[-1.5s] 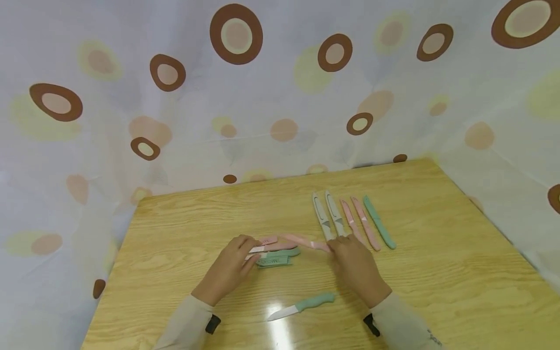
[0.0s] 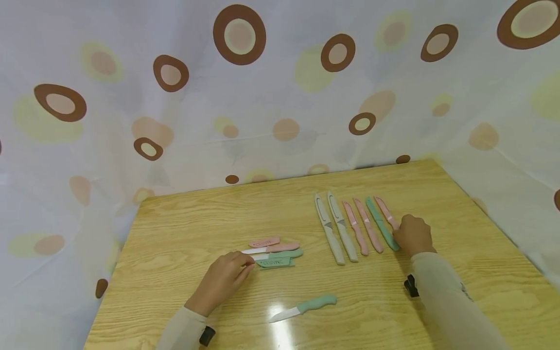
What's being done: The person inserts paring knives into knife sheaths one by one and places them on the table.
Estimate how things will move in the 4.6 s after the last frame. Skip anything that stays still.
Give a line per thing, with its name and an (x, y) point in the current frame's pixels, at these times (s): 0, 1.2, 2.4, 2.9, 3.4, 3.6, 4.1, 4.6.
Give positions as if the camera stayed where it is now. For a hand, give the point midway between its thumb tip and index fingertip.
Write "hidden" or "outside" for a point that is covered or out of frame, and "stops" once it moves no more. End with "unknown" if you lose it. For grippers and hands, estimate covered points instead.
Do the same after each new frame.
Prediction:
pink knife sheath: (266, 241) (269, 240) (252, 222) (248, 237) (245, 242) stops
left hand: (262, 263) (279, 235) (262, 222) (260, 236) (255, 240) stops
right hand: (401, 231) (360, 281) (344, 279) (317, 256) (290, 243) (285, 243) stops

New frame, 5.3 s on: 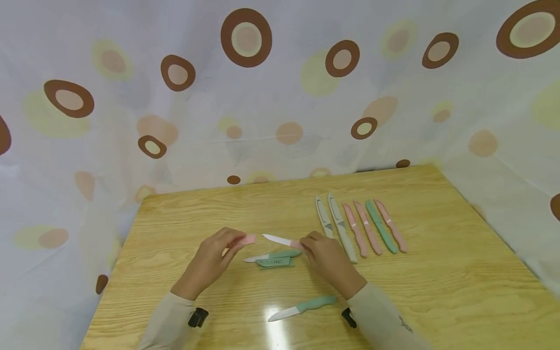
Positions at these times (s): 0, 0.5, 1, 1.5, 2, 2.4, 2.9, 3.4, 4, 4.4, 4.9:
pink knife sheath: (243, 240) (246, 242) (251, 248) (254, 249) (271, 254) (273, 256) (296, 246) (395, 209) (395, 212) stops
pink-handled paring knife: (294, 244) (292, 251) (293, 252) (294, 252) (288, 255) (290, 256) (314, 250) (404, 224) stops
left hand: (253, 239) (257, 240) (261, 247) (264, 248) (278, 251) (279, 252) (278, 246) (276, 260) (274, 262) (274, 261) (282, 258)
right hand: (306, 244) (303, 251) (306, 251) (310, 251) (303, 254) (304, 256) (332, 250) (406, 226) (406, 230) (406, 222) (367, 247)

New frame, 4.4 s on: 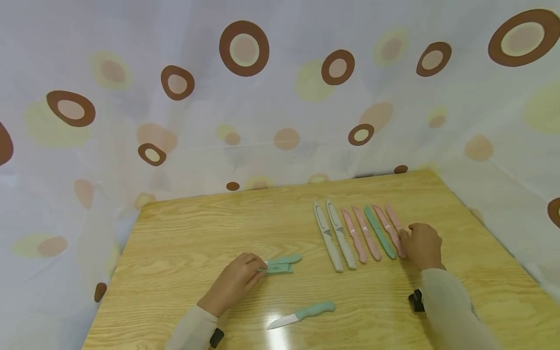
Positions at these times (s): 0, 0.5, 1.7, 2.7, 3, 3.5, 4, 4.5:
mint green knife sheath: (275, 267) (275, 267) (271, 252) (245, 250) (247, 251) stops
mint green-handled paring knife: (273, 261) (273, 261) (273, 261) (272, 262) (273, 261) (275, 261) (285, 249) (294, 257)
left hand: (273, 267) (281, 264) (277, 250) (252, 248) stops
right hand: (405, 226) (366, 252) (347, 264) (286, 258) (287, 259) (289, 262) (300, 251) (310, 256)

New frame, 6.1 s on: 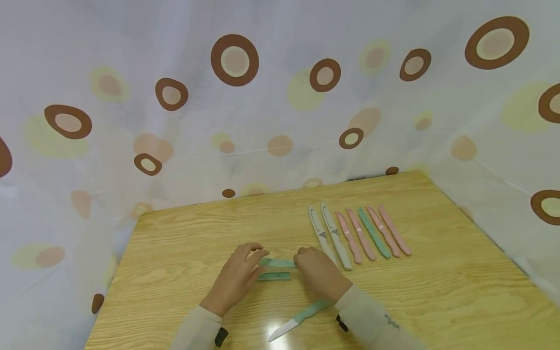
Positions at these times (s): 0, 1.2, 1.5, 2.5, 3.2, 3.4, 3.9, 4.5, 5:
mint green knife sheath: (272, 262) (397, 215) stops
mint green-handled paring knife: (291, 264) (406, 228) stops
mint green knife sheath: (274, 276) (274, 276) (274, 276) (274, 276) (276, 275) (278, 270) (260, 247) (254, 251) (255, 249)
left hand: (273, 258) (270, 268) (270, 269) (283, 269) (282, 272) (281, 265) (265, 247) (260, 250) (260, 247)
right hand: (307, 263) (412, 236) (411, 237) (341, 275) (331, 292) (328, 292) (313, 299) (312, 310) (314, 311)

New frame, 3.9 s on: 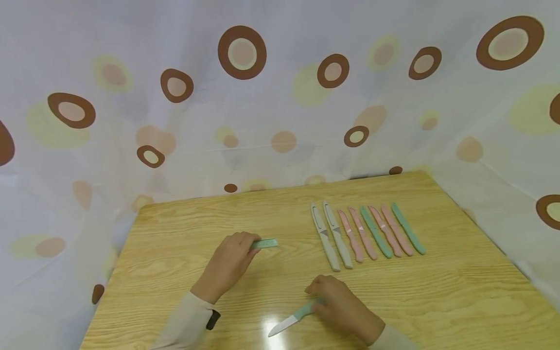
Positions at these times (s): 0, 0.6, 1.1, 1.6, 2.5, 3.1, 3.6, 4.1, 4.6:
mint green knife sheath: (263, 244) (258, 248) (258, 246) (255, 242) (261, 248) (274, 257) (281, 263) (401, 218) (412, 214)
mint green-handled paring knife: (298, 314) (298, 313) (298, 313) (302, 275) (305, 253) (295, 259) (302, 265) (413, 234) (424, 230)
left hand: (267, 244) (262, 246) (262, 244) (261, 240) (266, 244) (277, 253) (283, 258) (273, 261) (269, 264)
right hand: (314, 296) (313, 308) (315, 308) (318, 277) (321, 254) (310, 259) (319, 265) (418, 239) (429, 236)

